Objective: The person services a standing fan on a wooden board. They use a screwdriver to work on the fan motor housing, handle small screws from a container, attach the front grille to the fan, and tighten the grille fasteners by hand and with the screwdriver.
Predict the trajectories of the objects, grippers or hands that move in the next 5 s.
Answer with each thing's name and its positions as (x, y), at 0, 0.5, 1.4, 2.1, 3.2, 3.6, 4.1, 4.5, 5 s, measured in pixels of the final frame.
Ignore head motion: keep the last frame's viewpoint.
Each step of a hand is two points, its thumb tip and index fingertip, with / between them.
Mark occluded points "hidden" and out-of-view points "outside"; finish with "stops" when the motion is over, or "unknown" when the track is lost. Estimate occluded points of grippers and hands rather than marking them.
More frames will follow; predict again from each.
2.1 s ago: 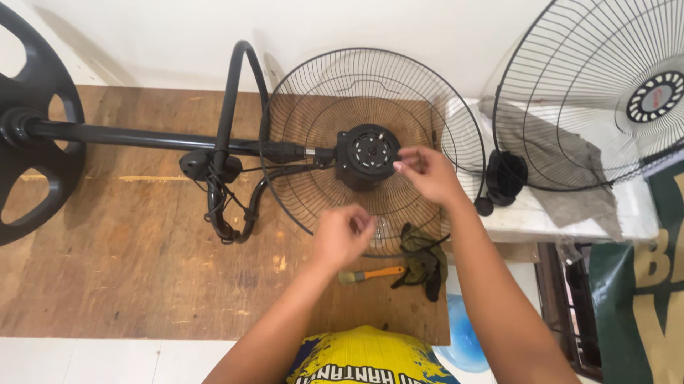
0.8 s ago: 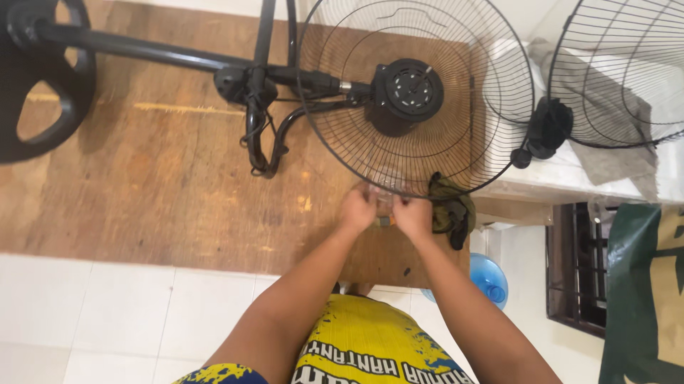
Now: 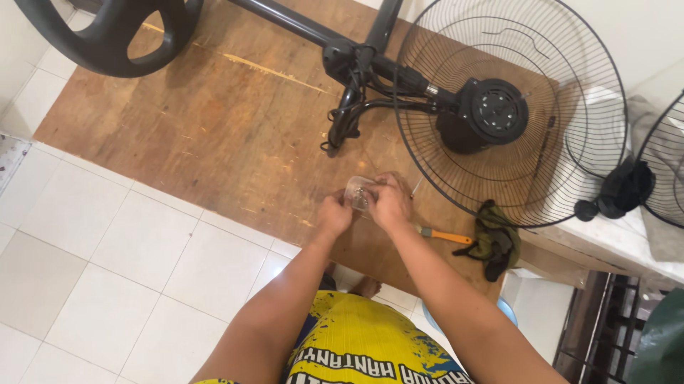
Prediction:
orange-handled screwdriver: (415, 189) (415, 189) (409, 190) (449, 257) (474, 87) (485, 86) (485, 86) (494, 81) (514, 89)
small clear plastic screw container: (359, 193) (356, 191) (374, 193) stops
left hand: (350, 195)/(348, 190) (349, 195)/(336, 189) (404, 200)/(402, 188) (434, 255)/(421, 252) (480, 82)/(473, 80) (491, 83)/(486, 76) (492, 84)/(487, 74) (507, 81)/(496, 76) (530, 93)/(522, 82)
right hand: (368, 197)/(367, 188) (366, 193)/(366, 188) (434, 212)/(435, 208) (523, 249)/(528, 243) (514, 129)/(513, 125) (493, 134)/(492, 132) (486, 135)/(487, 132) (490, 132)/(491, 129) (491, 136)/(493, 129)

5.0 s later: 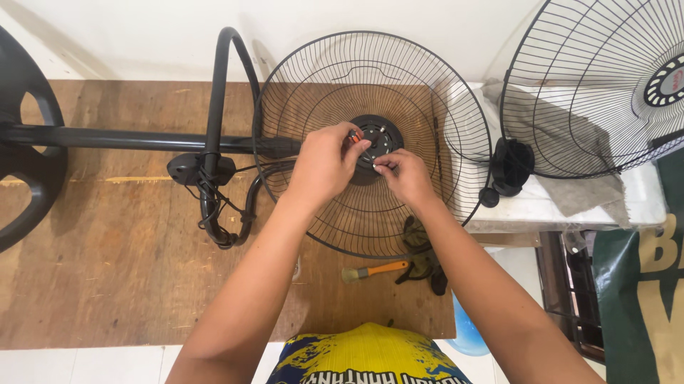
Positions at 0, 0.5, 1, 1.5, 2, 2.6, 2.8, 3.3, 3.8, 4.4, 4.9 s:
orange-handled screwdriver: (357, 141) (364, 142) (372, 140) (379, 140) (379, 139) hidden hidden hidden hidden hidden hidden
left hand: (367, 143)/(358, 134) (374, 144)/(365, 135) (386, 145)/(369, 142) (392, 146)/(375, 142) (389, 144)/(376, 140) (395, 127)/(378, 121) (378, 134)/(381, 127) (386, 130)/(387, 129) (392, 131)/(389, 131) (393, 138)/(387, 133) (384, 152)/(377, 146)

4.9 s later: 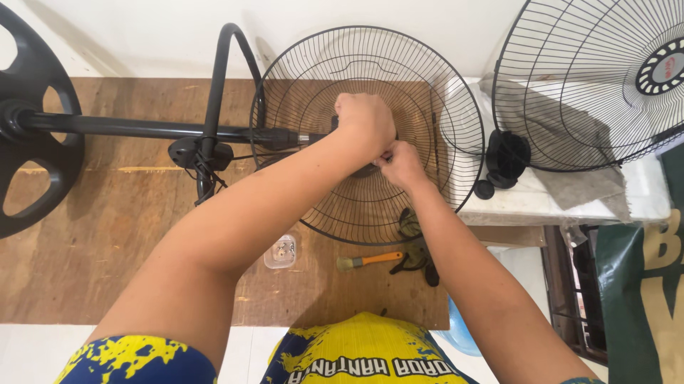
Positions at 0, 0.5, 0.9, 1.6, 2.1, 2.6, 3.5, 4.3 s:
orange-handled screwdriver: hidden hidden hidden hidden (290, 181) (272, 246) (281, 239) (335, 186)
left hand: (377, 140)/(370, 134) (386, 140)/(394, 103) (384, 121)/(384, 122) (368, 141)/(364, 138) (283, 196)/(279, 197) (272, 257)/(269, 256) (280, 252)/(275, 250) (333, 198)/(328, 197)
right hand: (375, 160)/(376, 155) (373, 161)/(373, 153) (372, 160)/(372, 153) (373, 157)/(371, 153) (329, 163)/(329, 159) (281, 253)/(275, 249) (289, 246)/(285, 241) (371, 181)/(371, 176)

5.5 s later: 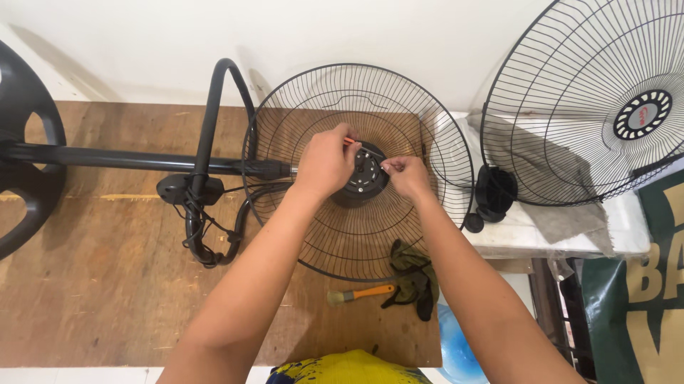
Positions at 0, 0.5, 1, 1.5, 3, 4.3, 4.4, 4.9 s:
orange-handled screwdriver: (356, 145) (357, 138) (371, 134) (382, 145) hidden hidden hidden hidden
left hand: (356, 144)/(353, 139) (360, 137)/(354, 133) (382, 134)/(369, 131) (391, 147)/(379, 142) (393, 139)/(387, 125) (409, 133)/(392, 128) (398, 131)/(388, 132) (398, 144)/(401, 121)
right hand: (385, 166)/(385, 165) (384, 169)/(386, 167) (384, 171)/(383, 165) (383, 173)/(384, 166) (382, 173)/(384, 166) (375, 184)/(385, 162) stops

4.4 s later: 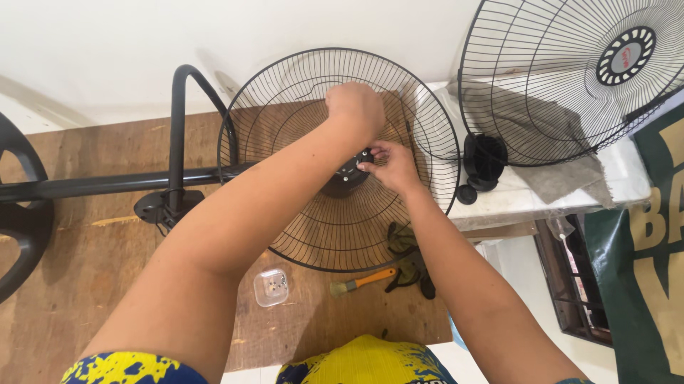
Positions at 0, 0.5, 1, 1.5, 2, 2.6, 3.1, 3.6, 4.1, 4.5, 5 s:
orange-handled screwdriver: hidden hidden hidden hidden hidden (313, 142) (232, 264) (269, 277) (278, 272) (274, 268) (273, 266)
small clear plastic screw container: (271, 287) (271, 287) (271, 287) (271, 287) (271, 287) (271, 287) (271, 287) (285, 281) (278, 278) stops
left hand: (374, 113)/(364, 116) (376, 126)/(375, 103) (374, 115)/(373, 117) (375, 115)/(369, 116) (369, 111)/(366, 115) (310, 151)/(300, 151) (255, 279)/(247, 276) (276, 289)/(272, 280) (283, 288)/(277, 277) (279, 286)/(276, 275) (277, 284)/(275, 273)
right hand: (360, 169)/(367, 146) (360, 169)/(368, 150) (360, 169)/(367, 145) (360, 168)/(367, 147) (360, 167)/(366, 145) (345, 157)/(351, 137) (257, 276)/(248, 270) (294, 272)/(295, 265) (296, 256)/(298, 257) (296, 262)/(297, 260) (295, 267)/(297, 265)

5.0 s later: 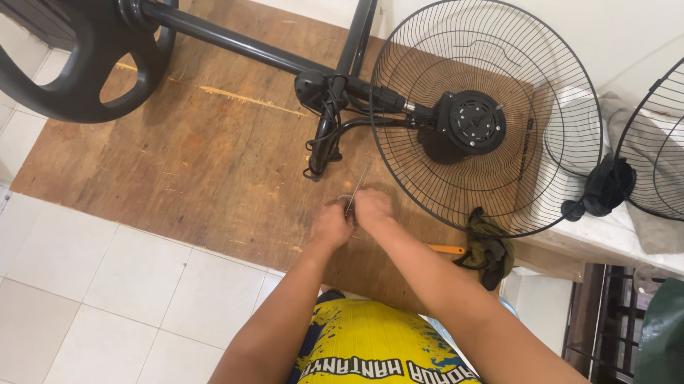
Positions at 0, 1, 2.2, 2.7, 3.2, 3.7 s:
orange-handled screwdriver: (354, 195) (363, 194) (420, 104) (417, 101) (461, 74) (468, 85)
small silver screw: hidden (418, 205) (452, 116) stops
left hand: (352, 213)/(351, 203) (361, 202)/(362, 206) (413, 115)/(412, 107) (408, 111)/(406, 100) (470, 60)/(458, 58) (480, 67)/(468, 63)
right hand: (361, 208)/(362, 207) (424, 211)/(419, 204) (451, 118)/(455, 113) stops

